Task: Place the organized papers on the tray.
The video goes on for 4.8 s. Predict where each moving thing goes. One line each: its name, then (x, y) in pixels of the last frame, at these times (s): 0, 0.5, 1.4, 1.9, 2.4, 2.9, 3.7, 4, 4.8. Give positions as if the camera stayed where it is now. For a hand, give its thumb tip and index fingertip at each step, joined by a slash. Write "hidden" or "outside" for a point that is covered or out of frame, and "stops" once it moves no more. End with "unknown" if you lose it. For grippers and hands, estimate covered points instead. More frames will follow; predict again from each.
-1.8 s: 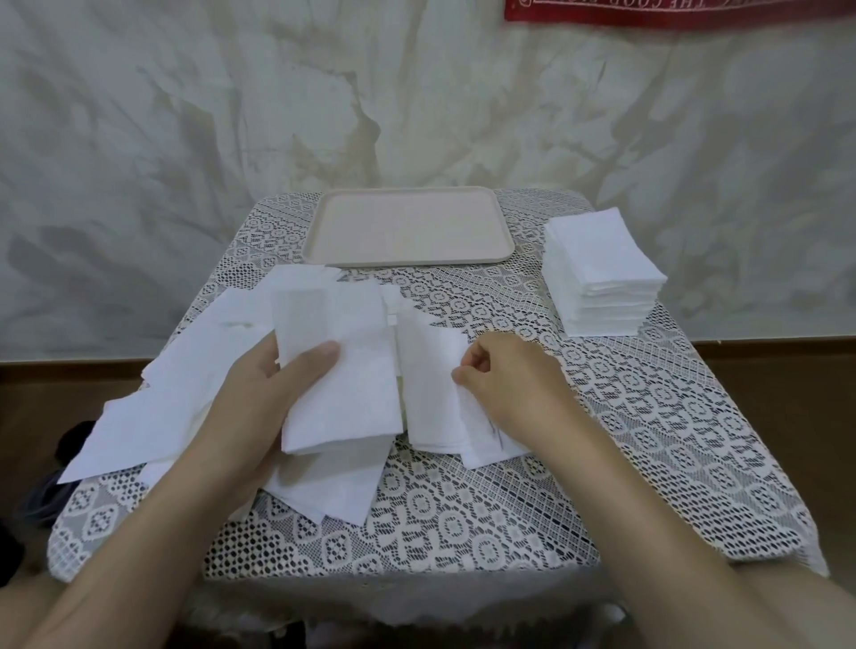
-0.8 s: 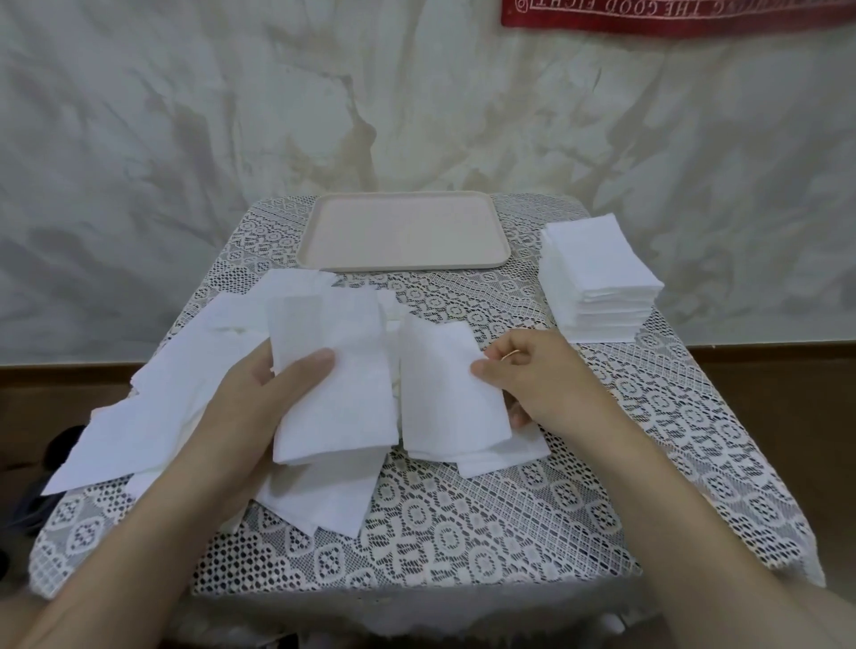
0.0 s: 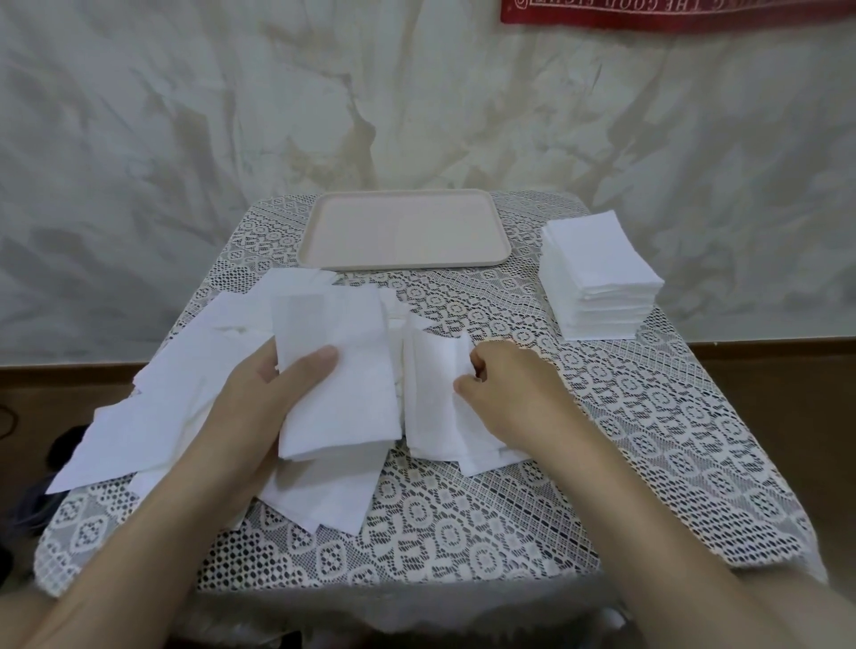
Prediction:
stack of white paper napkins: (338, 372) (344, 371) (343, 373) (342, 372) (352, 368) (342, 378) (352, 378) (364, 379) (363, 379)
white paper napkins: (447, 395) (473, 386) (461, 399) (475, 378) (473, 337) (398, 376) (418, 380) (398, 379) (409, 374)
left hand: (330, 354)/(339, 340) (333, 353)/(345, 338) (333, 358)/(344, 342) (333, 355)/(343, 337) (326, 330)/(339, 325) (329, 336)/(349, 329) (344, 346)/(356, 329) (341, 354)/(358, 330) (344, 352)/(352, 323)
right hand: (463, 374)/(481, 389) (485, 354)/(501, 333) (469, 378)/(485, 376) (478, 354)/(486, 333) (483, 311)/(482, 304) (408, 337)/(411, 337) (420, 343)/(421, 348) (396, 341)/(398, 350) (435, 334)/(454, 348)

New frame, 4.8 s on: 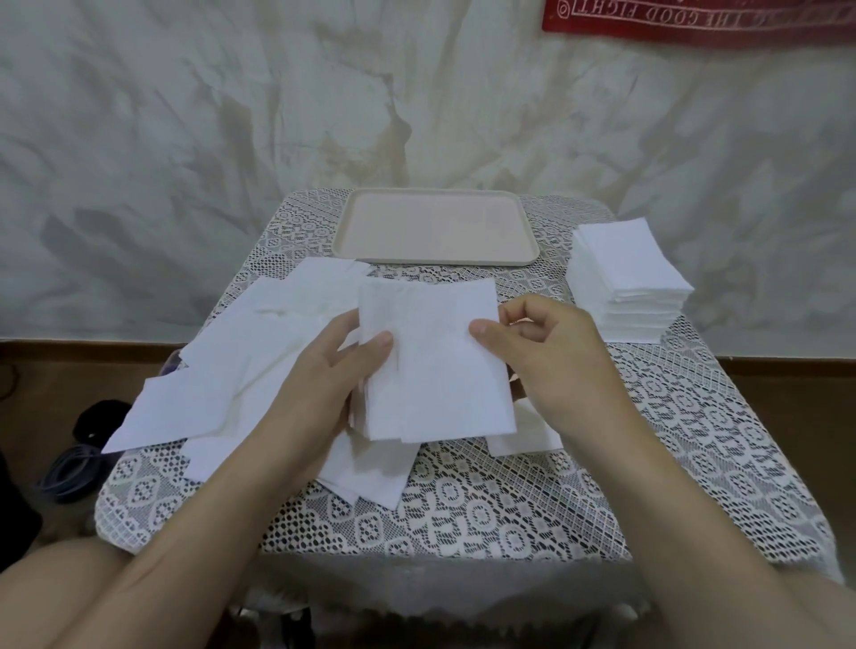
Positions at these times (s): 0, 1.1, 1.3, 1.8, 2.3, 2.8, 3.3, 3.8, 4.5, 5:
stack of white paper napkins: (404, 363) (421, 360) (423, 360) (392, 355) (374, 349) (359, 342) (361, 346) (366, 349) (378, 337) (368, 346)
white paper napkin: (524, 428) (524, 428) (524, 428) (524, 428) (522, 398) (502, 330) (446, 347) (442, 354) (485, 354) (497, 356)
left hand: (390, 336)/(394, 311) (404, 323)/(409, 305) (402, 320)/(407, 308) (382, 336)/(381, 335) (363, 328)/(371, 334) (347, 319)/(357, 331) (360, 324)/(361, 329) (353, 327)/(362, 332) (375, 313)/(372, 327) (357, 326)/(367, 328)
right hand: (475, 325)/(492, 339) (449, 330)/(425, 332) (444, 328)/(429, 345) (478, 363)/(470, 375) (526, 379)/(544, 387) (523, 327)/(532, 327) (423, 340)/(430, 359) (448, 358)/(457, 368) (482, 349)/(493, 342) (518, 338)/(534, 345)

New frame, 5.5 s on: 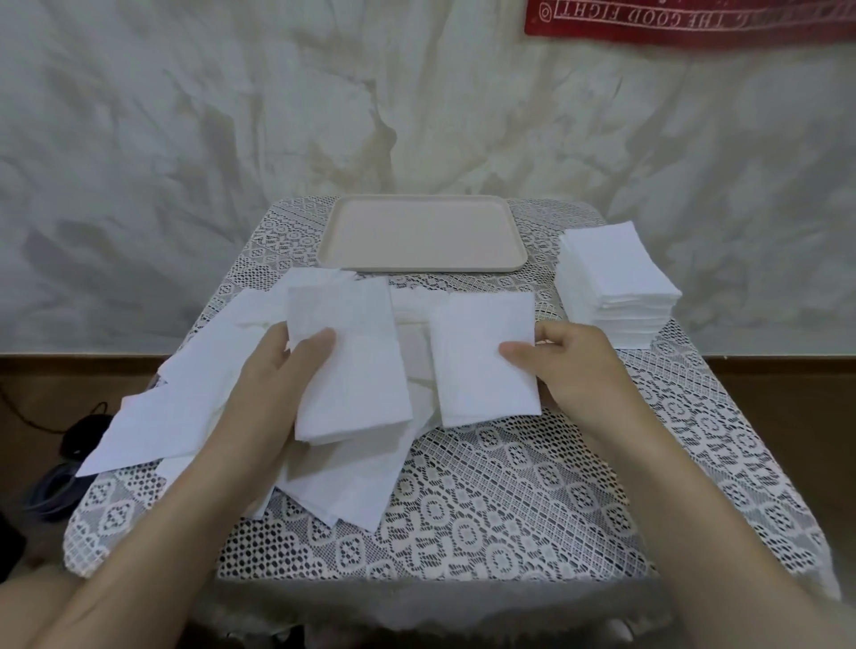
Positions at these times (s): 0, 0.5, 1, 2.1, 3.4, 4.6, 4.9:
white paper napkin: (484, 357) (406, 354) (415, 352) hidden hidden hidden hidden
white paper napkins: hidden hidden hidden hidden (457, 357) (481, 355) (482, 365)
left hand: (326, 330)/(337, 324) (332, 320)/(347, 320) (350, 331)/(355, 323) (328, 331)/(334, 312) (322, 327)/(330, 317) (323, 333)/(331, 321) (323, 334)/(330, 322)
right hand: (503, 346)/(498, 346) (427, 341)/(434, 350) (436, 330)/(445, 346) (400, 327)/(399, 341) (462, 340)/(478, 324) (500, 342)/(518, 350) (478, 345)/(480, 338)

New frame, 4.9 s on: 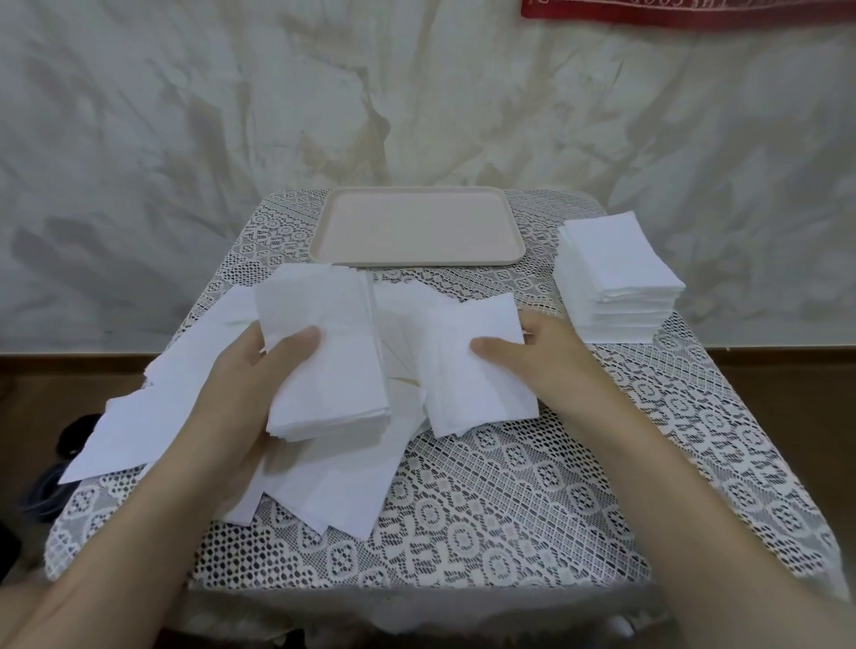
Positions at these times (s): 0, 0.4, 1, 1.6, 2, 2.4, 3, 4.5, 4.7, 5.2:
stack of white paper napkins: (325, 352) (326, 353) (326, 353) (327, 351) (343, 357) (353, 370) (364, 372) (375, 372) (368, 372) (375, 376)
white paper napkins: (479, 363) (475, 351) (472, 358) (493, 368) (498, 304) (440, 362) (440, 362) hidden hidden hidden
left hand: (312, 333)/(321, 319) (313, 331)/(321, 318) (313, 332)/(322, 319) (296, 316)/(319, 314) (304, 321)/(329, 316) (319, 308)/(333, 347) (336, 322)/(341, 326) (342, 342)/(353, 326) (333, 346)/(347, 328) (366, 335)/(362, 321)
right hand: (474, 341)/(476, 334) (487, 331)/(495, 320) (475, 347)/(491, 346) (498, 356)/(505, 355) (515, 304)/(508, 282) (431, 347)/(433, 344) (451, 333)/(454, 339) (402, 337)/(413, 357) (402, 342)/(424, 328) (398, 343)/(400, 380)

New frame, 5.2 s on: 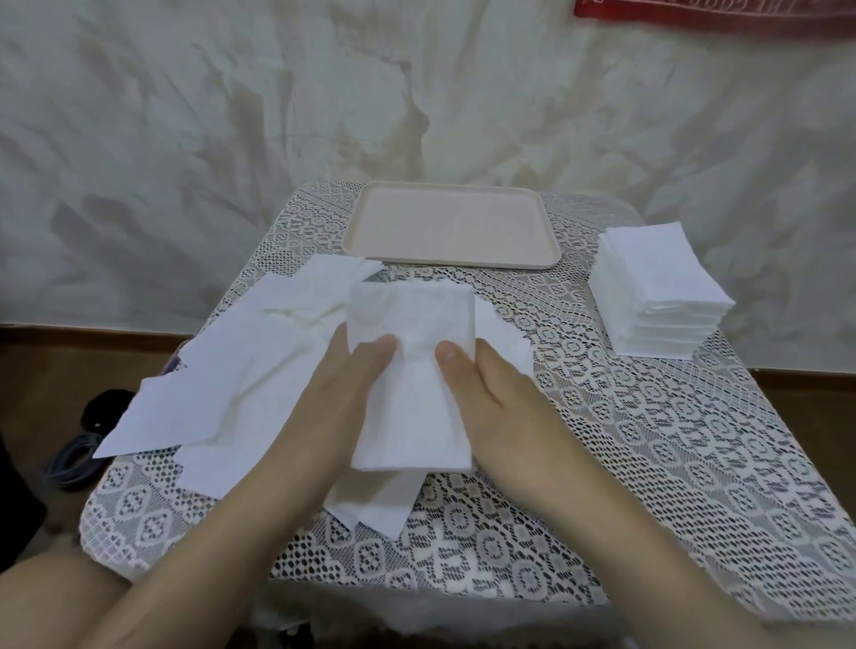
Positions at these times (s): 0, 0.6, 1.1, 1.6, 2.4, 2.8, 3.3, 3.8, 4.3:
stack of white paper napkins: (412, 375) (389, 348) (357, 343) (356, 341) (361, 347) (380, 347) (354, 338) stops
white paper napkins: (506, 341) (506, 341) (493, 380) (509, 372) (477, 362) (520, 393) (520, 381) (513, 391) (480, 414)
left hand: (404, 332)/(401, 318) (386, 331)/(392, 319) (348, 323)/(362, 324) (347, 319)/(361, 324) (348, 325)/(365, 325) (366, 324)/(383, 326) (341, 314)/(358, 321) stops
right hand: (441, 343)/(436, 380) (441, 343)/(439, 364) (487, 355)/(503, 349) (528, 341)/(533, 343) (460, 342)/(475, 345) (518, 372)/(511, 360) (515, 356)/(508, 341) (501, 362)/(500, 364) (454, 393)/(458, 393)

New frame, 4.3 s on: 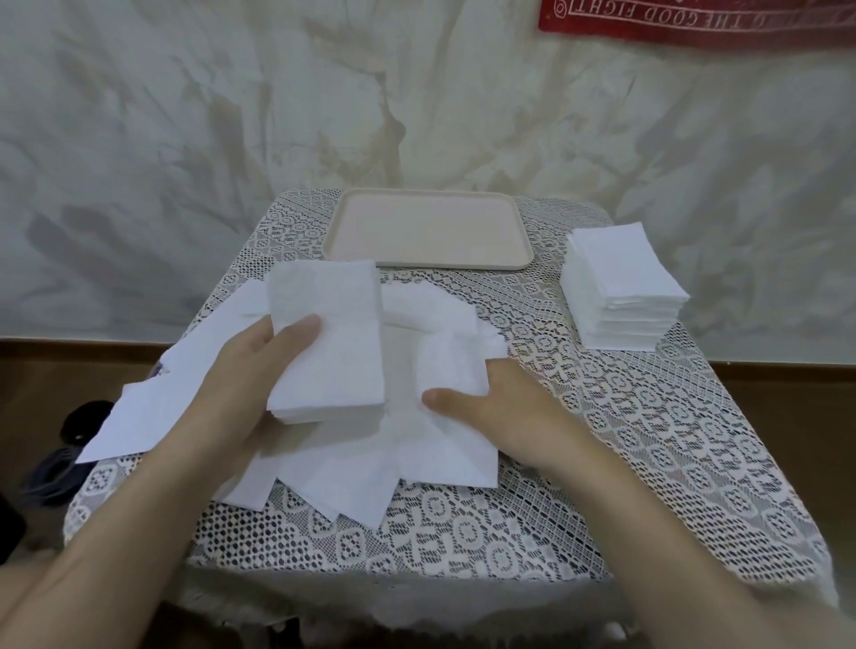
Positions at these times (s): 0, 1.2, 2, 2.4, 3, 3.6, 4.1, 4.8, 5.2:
stack of white paper napkins: (326, 341) (345, 353) (344, 352) (347, 348) (371, 352) (369, 358) (367, 357) (374, 359) (382, 359)
white paper napkins: (452, 405) (480, 392) (476, 411) (493, 403) (498, 337) (445, 338) (438, 356) (404, 366) (412, 361)
left hand: (313, 319)/(331, 325) (336, 332)/(348, 345) (332, 325)/(346, 326) (320, 312)/(340, 318) (345, 319)/(360, 318) (352, 334)/(363, 319) (350, 328)/(362, 312) (353, 330)/(366, 320) (361, 332)/(367, 321)
right hand: (428, 388)/(433, 388) (488, 376)/(482, 372) (477, 408)/(478, 403) (492, 399)/(491, 398) (496, 336)/(487, 312) (429, 335)/(431, 336) (471, 326)/(456, 323) (437, 342)/(427, 343) (451, 323)/(447, 337)

